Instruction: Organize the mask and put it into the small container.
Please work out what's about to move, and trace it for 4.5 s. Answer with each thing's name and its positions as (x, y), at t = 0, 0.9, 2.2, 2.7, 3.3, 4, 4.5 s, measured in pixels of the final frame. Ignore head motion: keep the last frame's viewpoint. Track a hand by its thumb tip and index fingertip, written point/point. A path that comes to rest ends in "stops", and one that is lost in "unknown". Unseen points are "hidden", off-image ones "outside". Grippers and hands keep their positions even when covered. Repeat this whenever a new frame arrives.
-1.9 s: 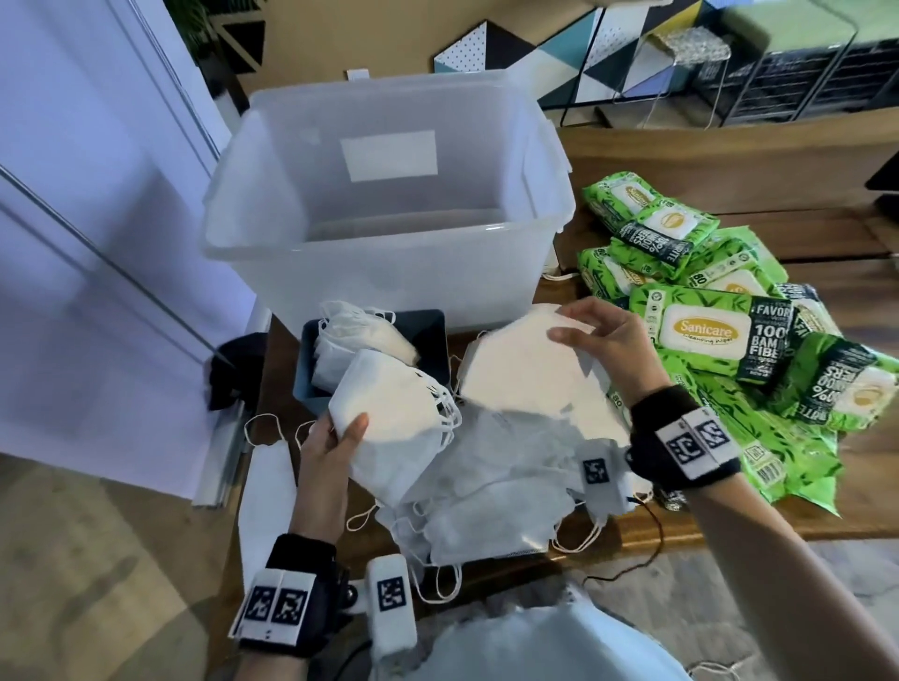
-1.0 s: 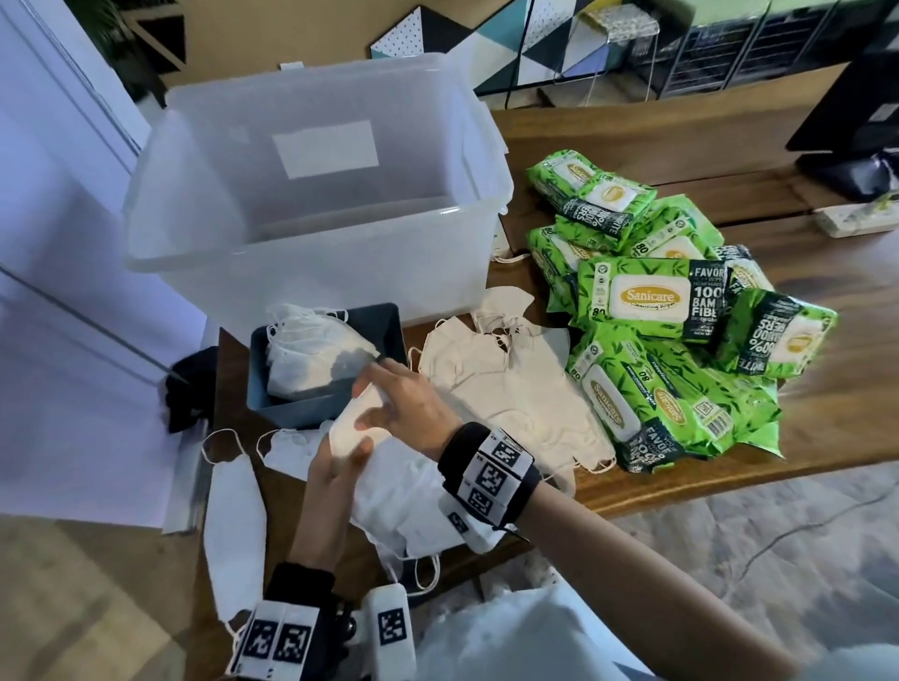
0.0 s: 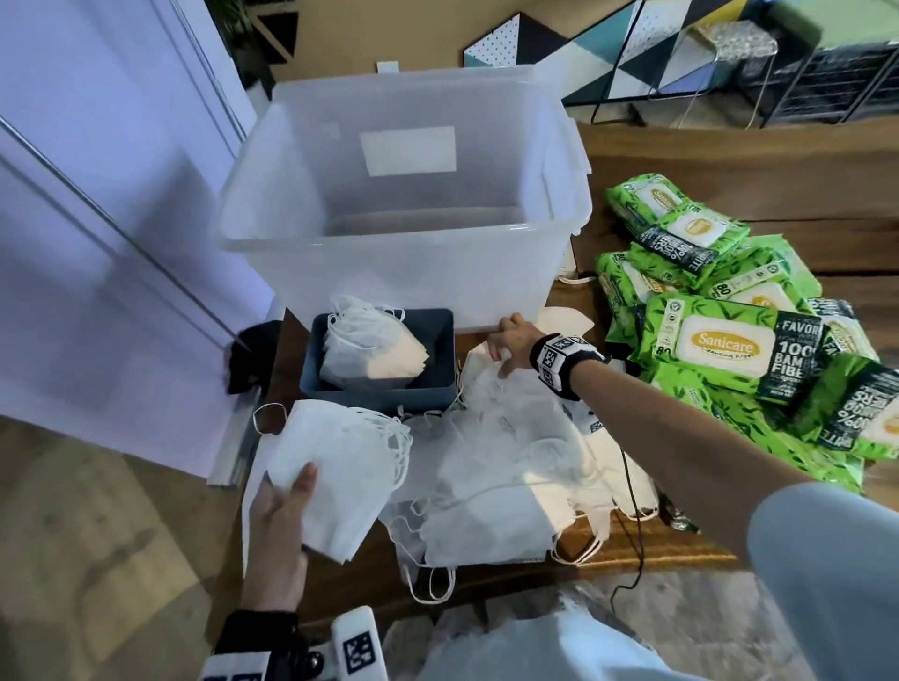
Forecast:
stack of white folded masks: (340, 470) (422, 427) (432, 459) (388, 437) (415, 421) (398, 447) (381, 454)
white folded mask: (492, 372) (538, 380) (445, 449) hidden hidden hidden hidden
left hand: (315, 464)/(314, 458) (403, 413)/(401, 397) (397, 416)/(416, 403) (391, 422)/(401, 405) (381, 411)/(384, 405) (401, 436)/(373, 417) (378, 444)/(361, 434)
right hand: (500, 375)/(497, 356) (568, 369)/(562, 374) (440, 426)/(422, 393) (375, 418)/(357, 377) (421, 415)/(406, 419) (438, 421)/(436, 413) (455, 433)/(460, 407)

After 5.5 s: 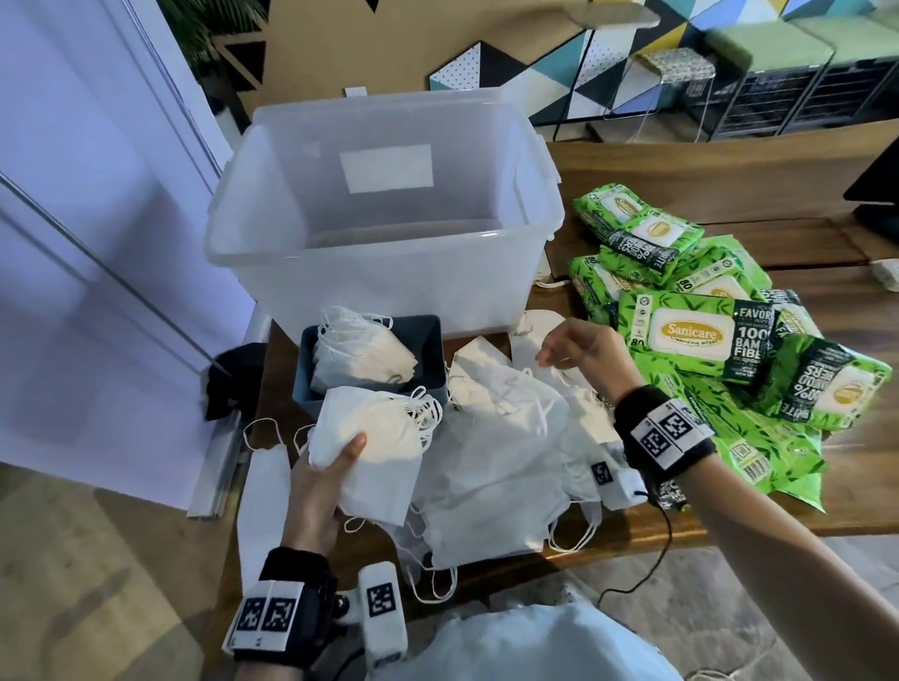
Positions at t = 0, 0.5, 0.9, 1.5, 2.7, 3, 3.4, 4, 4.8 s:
stack of white folded masks: (369, 449) (374, 446) (393, 430) (391, 421) (363, 429) (336, 449) (334, 457) (384, 435) (405, 419)
white folded mask: (503, 390) (513, 388) (473, 394) (395, 422) hidden hidden hidden hidden hidden
white folded mask: (476, 362) (476, 362) (476, 362) (476, 362) (476, 362) (476, 362) (478, 347) (509, 338) (518, 337)
left hand: (362, 435)/(349, 425) (369, 432)/(355, 423) (390, 419)/(372, 412) (387, 414)/(364, 411) (348, 425)/(353, 422) (338, 435)/(333, 425) (335, 443)/(318, 437) (384, 421)/(380, 418) (406, 407)/(402, 398)
right hand: (545, 346)/(539, 347) (533, 386)/(531, 391) (492, 424)/(483, 413) (402, 473)/(424, 450) (375, 445)/(381, 406) (492, 366)/(496, 352) (482, 362)/(487, 337) (541, 339)/(540, 336) (551, 370)/(551, 344)

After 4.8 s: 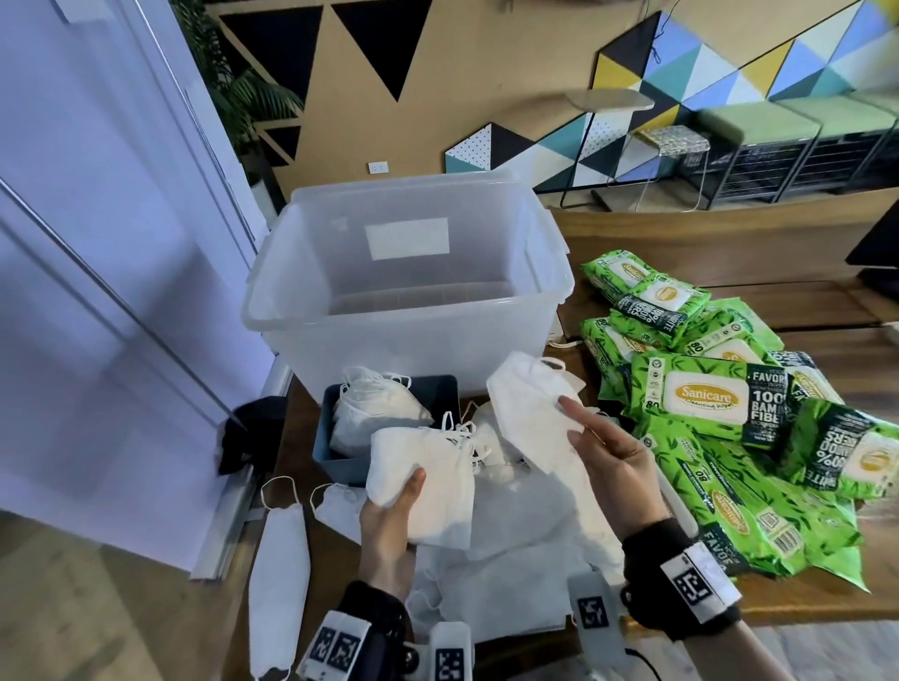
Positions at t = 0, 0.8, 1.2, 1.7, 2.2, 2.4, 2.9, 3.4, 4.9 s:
stack of white folded masks: (421, 482) (408, 490) (372, 520) (343, 522) (366, 496) (387, 501) (387, 497) (372, 474) (352, 540)
white folded mask: (534, 407) (421, 492) hidden hidden hidden hidden hidden hidden hidden
white folded mask: hidden (504, 425) (504, 425) (500, 390) (431, 485) (404, 501) hidden hidden hidden
left hand: (422, 469)/(418, 460) (412, 479)/(395, 470) (372, 500)/(352, 511) (345, 503)/(337, 501) (378, 489)/(379, 485) (372, 488)/(372, 482) (379, 479)/(371, 478) (365, 462)/(363, 458) (350, 511)/(334, 516)
right hand: (566, 434)/(564, 408) (453, 502)/(459, 421) (519, 419)/(502, 397) (515, 389)/(520, 377) (458, 501)/(460, 494) (427, 515)/(445, 518) (383, 509)/(412, 491) (370, 505)/(370, 476) (405, 493)/(423, 451)

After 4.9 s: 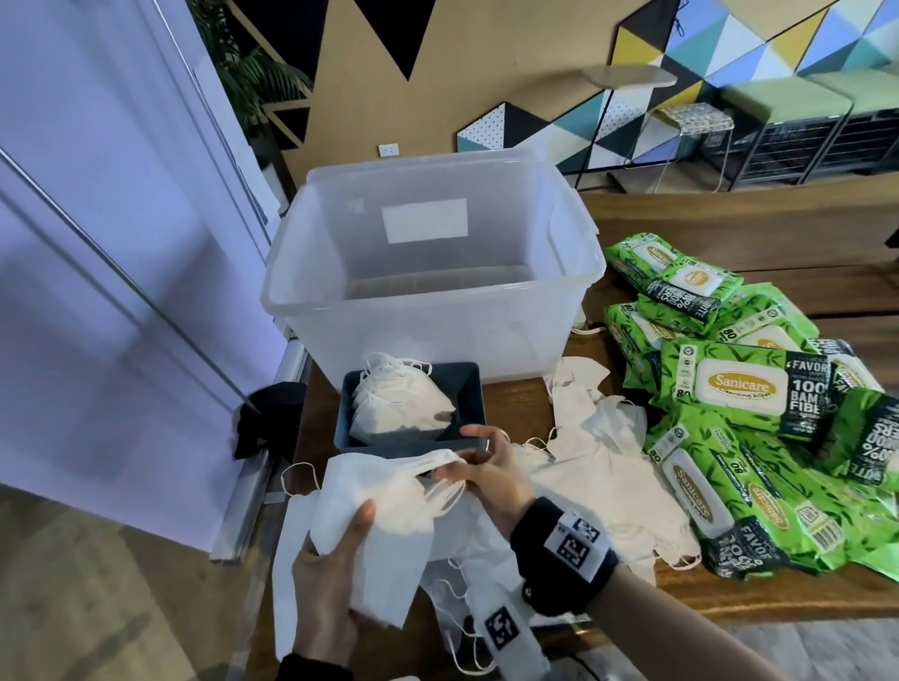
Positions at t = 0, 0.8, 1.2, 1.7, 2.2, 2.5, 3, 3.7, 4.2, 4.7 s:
stack of white folded masks: (377, 527) (386, 403) (391, 392) (396, 399) (393, 401) (391, 393) (399, 401) stops
bunch of white cloth masks: hidden hidden hidden hidden hidden hidden (520, 523) (520, 523) (535, 472) (557, 391)
left hand: (376, 498)/(358, 502) (369, 409)/(378, 396) (370, 413)/(357, 391) (373, 428)/(350, 406) (348, 370)/(366, 391) (340, 363)/(362, 387) (350, 510)/(366, 497) (528, 562)/(483, 474) (500, 503)/(483, 474) (537, 419)/(512, 398)
right hand: (431, 481)/(448, 438) (414, 444)/(414, 409) (427, 406)/(427, 383) (430, 425)/(440, 393) (425, 362)/(423, 387) (414, 347)/(408, 379) (504, 453)/(490, 452) (562, 586)/(528, 469) (582, 536)/(576, 452) (560, 643)/(533, 543)

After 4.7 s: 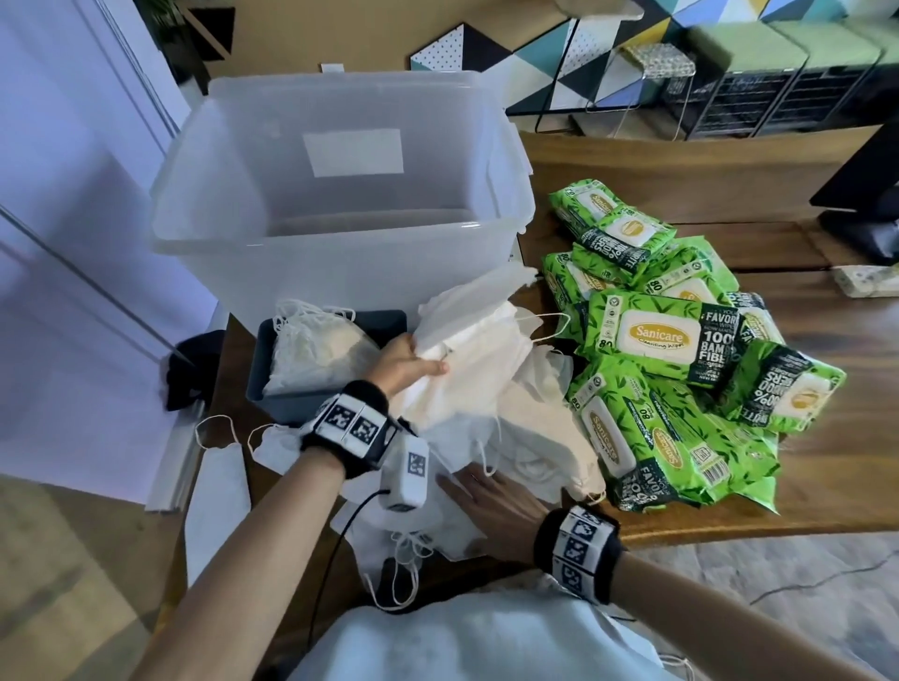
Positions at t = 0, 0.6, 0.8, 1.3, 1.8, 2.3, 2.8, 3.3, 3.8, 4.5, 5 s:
loose bunch of white masks: (449, 498) (444, 416) (465, 417) (453, 413) (492, 395) (469, 424) stops
white folded mask: hidden hidden hidden hidden hidden hidden (483, 395) (348, 426) (292, 529) (273, 514) (234, 522)
white folded mask: hidden hidden hidden hidden hidden (529, 392) (543, 336) (525, 341) (300, 518) (282, 509) hidden
left hand: (457, 372)/(436, 351) (367, 364)/(389, 350) (364, 424)/(377, 386) (442, 409)/(422, 381) (440, 379)/(420, 344) (473, 359)/(430, 299) (442, 380)/(442, 357) (312, 437)/(332, 420) (263, 513)/(273, 503) (252, 511)/(251, 491) (210, 540)/(213, 529)
right hand: (470, 580)/(453, 491) (481, 434)/(469, 427) (491, 406)/(516, 417) (483, 394)/(494, 381) (540, 391)/(570, 369) (565, 388)/(587, 356) (572, 356)/(590, 336) (537, 377)/(534, 360) (319, 538)/(335, 491) (310, 490)/(326, 459) (461, 523)/(504, 497)

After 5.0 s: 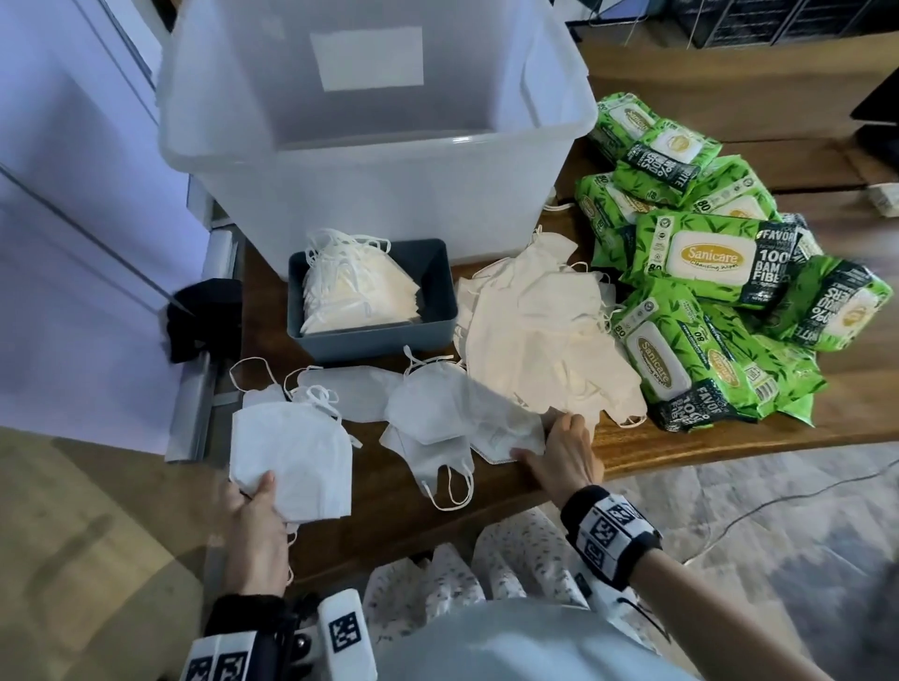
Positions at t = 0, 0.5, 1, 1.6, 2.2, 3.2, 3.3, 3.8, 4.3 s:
white folded mask: (292, 458) (297, 438) (326, 424) (364, 416) (366, 420) (381, 458) (381, 457) (260, 493) (288, 482)
white folded mask: (503, 425) (550, 385) (505, 327) (383, 426) (382, 429) (390, 448) (389, 447) hidden hidden
white folded mask: (427, 402) (427, 402) (427, 402) (427, 402) (427, 402) (427, 402) (427, 402) (427, 402) (414, 378)
left hand: (273, 475)/(272, 466) (282, 444)/(282, 428) (311, 436)/(311, 421) (339, 436)/(347, 422) (331, 444)/(342, 424) (339, 425)/(361, 422) (350, 431)/(362, 422) (232, 485)/(233, 474) (257, 473)/(265, 471)
right hand: (514, 449)/(553, 423) (591, 368)/(596, 354) (510, 390)/(509, 367) (400, 466)/(415, 456) (416, 444)/(416, 437) (392, 399)/(386, 370) (388, 398)/(382, 372) (446, 439)/(422, 372) (451, 379)/(434, 367)

